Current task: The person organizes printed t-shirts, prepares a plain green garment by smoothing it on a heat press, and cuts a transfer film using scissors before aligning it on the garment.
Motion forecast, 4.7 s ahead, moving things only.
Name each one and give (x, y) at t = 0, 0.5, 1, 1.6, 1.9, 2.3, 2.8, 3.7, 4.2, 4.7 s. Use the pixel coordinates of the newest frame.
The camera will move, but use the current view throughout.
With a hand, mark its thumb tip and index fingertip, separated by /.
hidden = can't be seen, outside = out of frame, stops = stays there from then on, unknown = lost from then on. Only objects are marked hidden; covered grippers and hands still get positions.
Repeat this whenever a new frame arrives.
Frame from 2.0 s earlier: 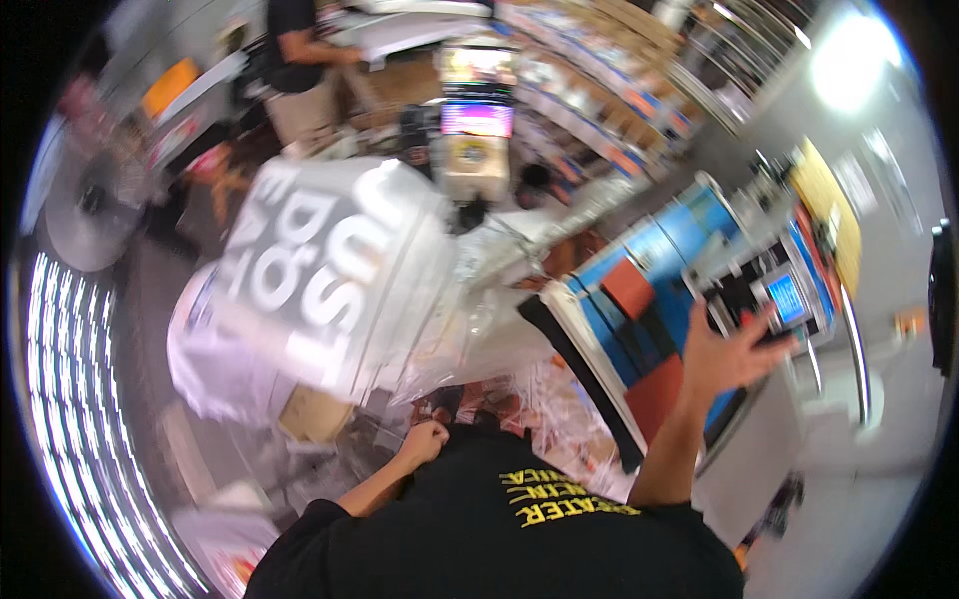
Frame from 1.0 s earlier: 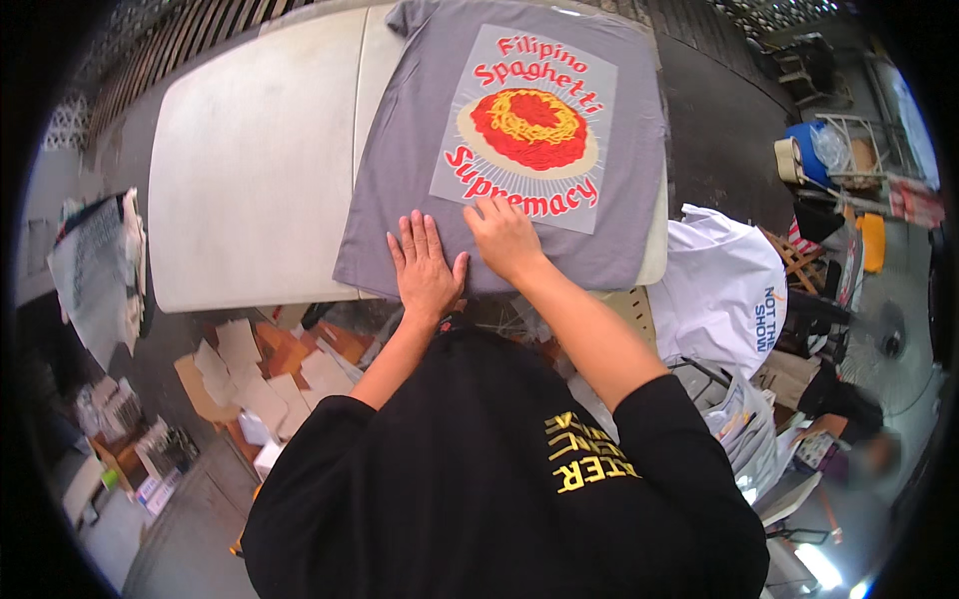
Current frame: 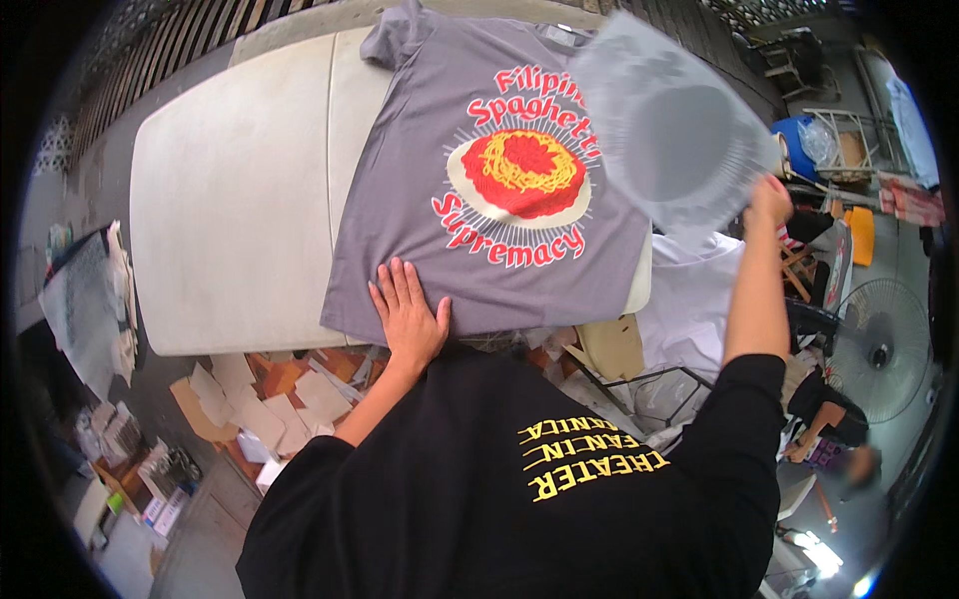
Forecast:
grey t-shirt with spaghetti print: (506, 183) (506, 183) (506, 183) (506, 183) (506, 183) (506, 183) (506, 183) (528, 253) (512, 533) (417, 597)
clear spaghetti-design transfer film: (671, 132) (629, 398) (511, 472) (512, 502) (556, 517) hidden hidden hidden hidden hidden
clear plastic waste bag: (565, 445) (565, 445) (565, 445) (558, 445) (553, 438) (554, 452) (571, 471) stops
left hand: (444, 301)/(406, 265) (548, 189)/(545, 148) (535, 169)/(535, 131) (591, 437)/(596, 434) (601, 428)/(607, 423) (601, 432)/(608, 422) (561, 308)/(584, 297) (513, 137)/(505, 123) (475, 566)/(482, 555) (528, 581)/(523, 581)
right hand: (758, 175)/(763, 173) (641, 455)/(643, 455) (451, 509)/(458, 511) (455, 506)/(458, 504) (518, 512)/(517, 505) (566, 443)/(567, 438) (563, 449)/(557, 447) (490, 474)/(494, 472) (472, 530)/(481, 534) (331, 593)/(342, 596)

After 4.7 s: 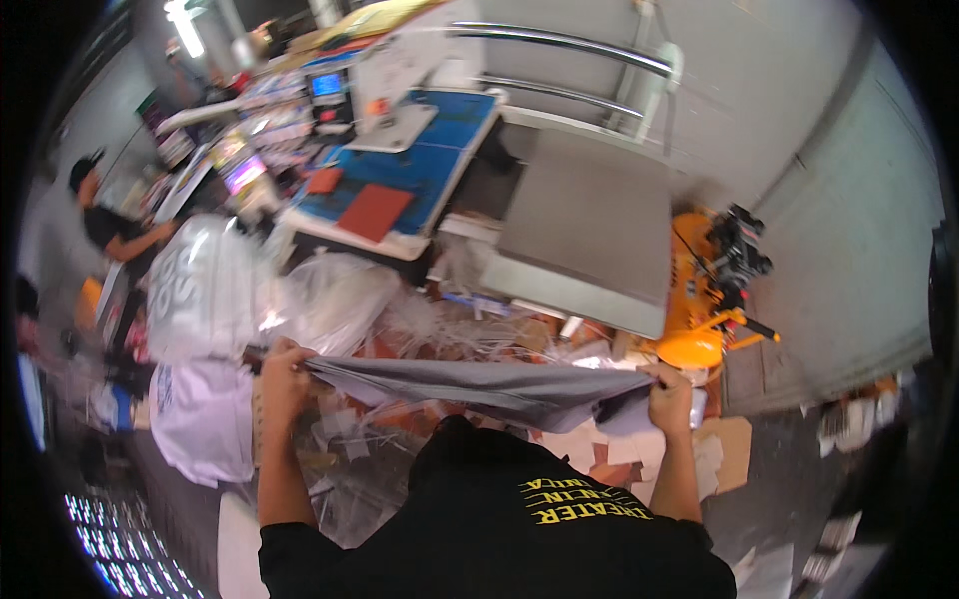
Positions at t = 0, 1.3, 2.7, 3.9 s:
grey t-shirt with spaghetti print: (479, 389) (574, 310) (577, 269) (568, 250)
blue and white heat press head: (397, 150) (397, 150) (397, 150) (357, 161)
left hand: (299, 367)/(310, 358) (584, 185)/(587, 175) (450, 318)/(442, 322) (291, 167)/(280, 175)
right hand: (657, 388)/(645, 372) (622, 206)/(634, 194) (661, 393)/(663, 401) (561, 416)/(583, 380)

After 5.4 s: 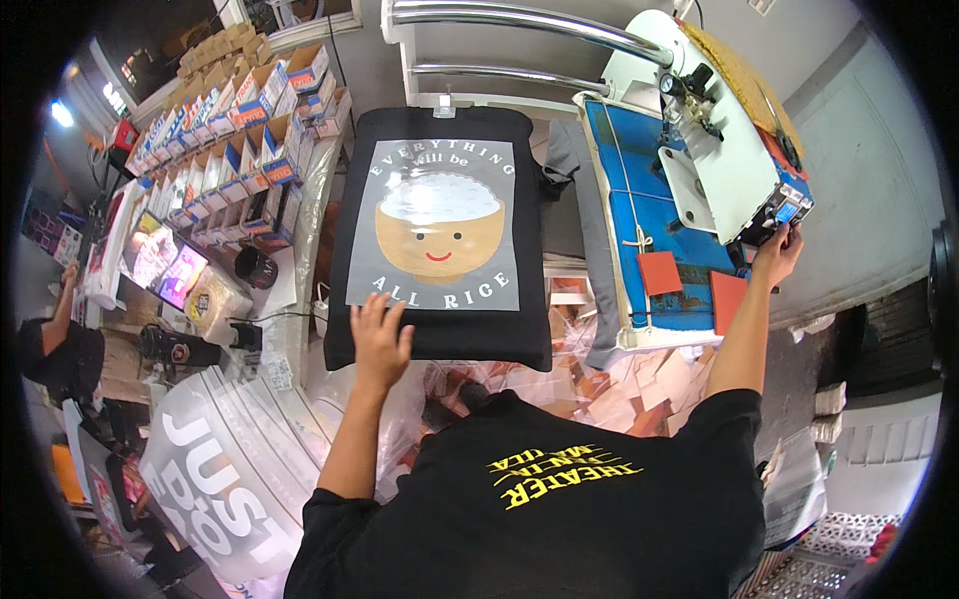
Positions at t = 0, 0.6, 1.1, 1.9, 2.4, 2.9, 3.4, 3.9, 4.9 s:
blue and white heat press head: (682, 202) (691, 241) stops
black t-shirt with rice bowl print: (439, 232) (439, 232) (421, 212) hidden outside outside stops
stack of JUST DO EAT transfer sheets: (232, 472) (232, 472) (232, 472) (232, 472) (232, 472) (232, 472) (235, 475) (211, 484) (202, 465)
dark green t-shirt: hidden hidden hidden hidden hidden hidden hidden (208, 543) (245, 458)
left hand: (409, 329)/(401, 306) (318, 305)/(324, 314) (313, 324)/(317, 334) unknown
right hand: (784, 224)/(793, 225) (610, 291)/(611, 288) (570, 235)/(561, 235) unknown

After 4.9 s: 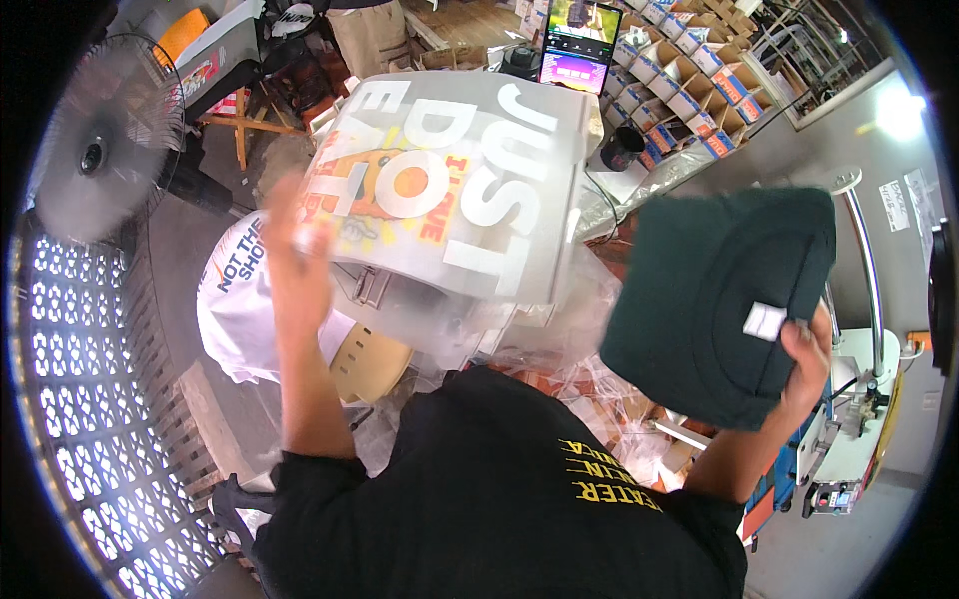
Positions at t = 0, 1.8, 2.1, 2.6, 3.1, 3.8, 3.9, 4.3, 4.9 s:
stack of JUST DO EAT transfer sheets: (450, 180) (430, 139) stops
dark green t-shirt: (719, 299) (664, 491) (643, 480) (646, 524) (609, 470) (612, 431) (633, 424) (706, 383) (729, 335)
cardboard shirt insert: hidden hidden (646, 376) (650, 484) (585, 461) (705, 557) hidden hidden hidden
left hand: (347, 227)/(311, 181) (655, 467)/(659, 467) (677, 431)/(694, 432) (636, 525)/(631, 537) (590, 517)/(593, 524) (591, 376)/(599, 374) (618, 345)/(629, 349) (679, 251)/(693, 246) (713, 201)/(726, 211)
right hand: (794, 333)/(783, 287) (688, 500)/(674, 501) (600, 563)/(604, 557) (619, 537)/(637, 526) (598, 481)/(601, 477) (619, 483)/(628, 480) (642, 488)/(657, 480) (738, 488)/(744, 482) (764, 459)/(768, 444)

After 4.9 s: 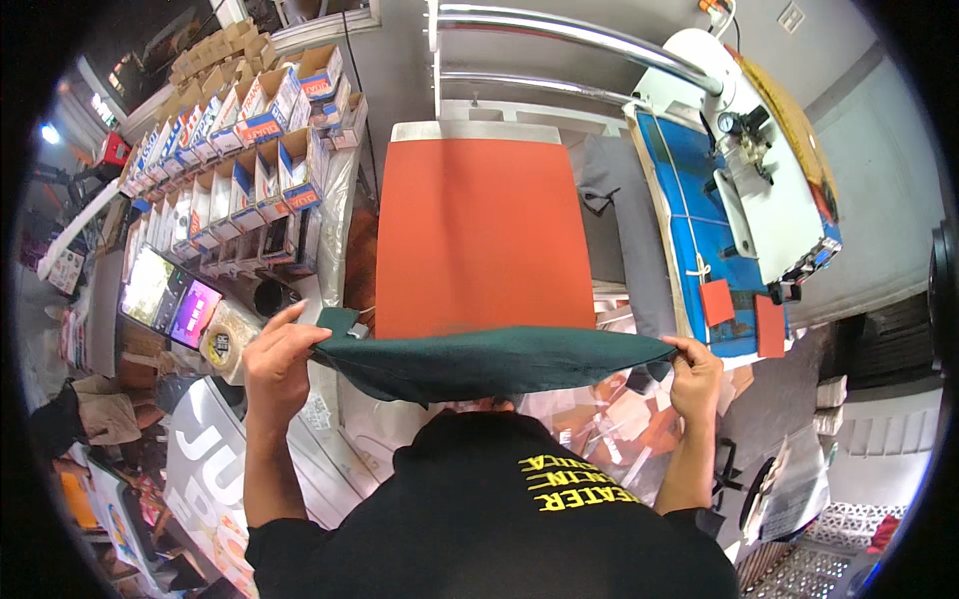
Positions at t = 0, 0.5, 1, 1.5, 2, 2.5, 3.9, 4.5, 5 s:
dark green t-shirt: (487, 362) (497, 384) (489, 362) (486, 295) (482, 276) (484, 275) (481, 308) stops
small red silicone pad: (718, 301) (718, 301) (718, 301) (718, 301) (718, 301) (718, 301) (711, 294) (446, 254) (478, 197)
left hand: (307, 342)/(321, 334) (315, 380)/(312, 364) (298, 366)/(292, 354) (343, 221)/(336, 222) (367, 190)/(349, 185) (360, 315)/(376, 315) (333, 348)/(334, 351) (426, 254)/(434, 239) (467, 191)/(472, 188)
right hand: (679, 355)/(667, 341) (669, 370)/(675, 361) (682, 365)/(679, 355) (621, 217)/(623, 214) (586, 180)/(595, 169) (611, 315)/(599, 314) (714, 300)/(738, 290) (481, 255)/(488, 252) (499, 211)/(501, 205)

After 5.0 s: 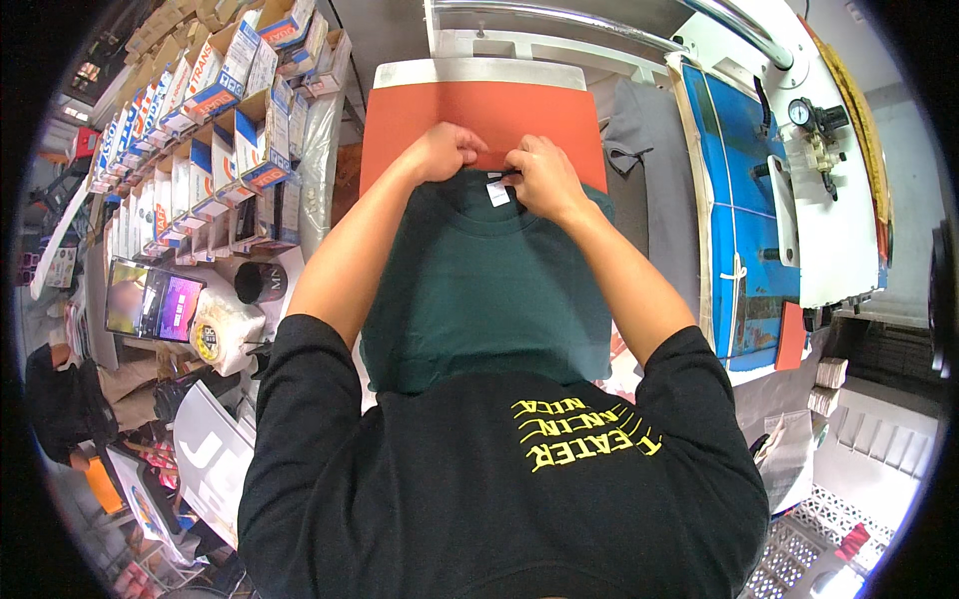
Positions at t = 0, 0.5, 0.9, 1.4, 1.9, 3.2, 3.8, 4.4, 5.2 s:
left hand: (474, 152)/(480, 146) (464, 178)/(455, 172) (461, 177)/(453, 173) (464, 231)/(475, 178) (474, 222)/(479, 175) (161, 167)/(163, 186) (134, 202)/(136, 205) (155, 165)/(154, 146) (368, 258)/(375, 248)
right hand: (512, 178)/(514, 171) (513, 177)/(513, 171) (514, 178)/(515, 169) (533, 190)/(540, 171) (493, 208)/(496, 175) (504, 211)/(507, 180) unknown

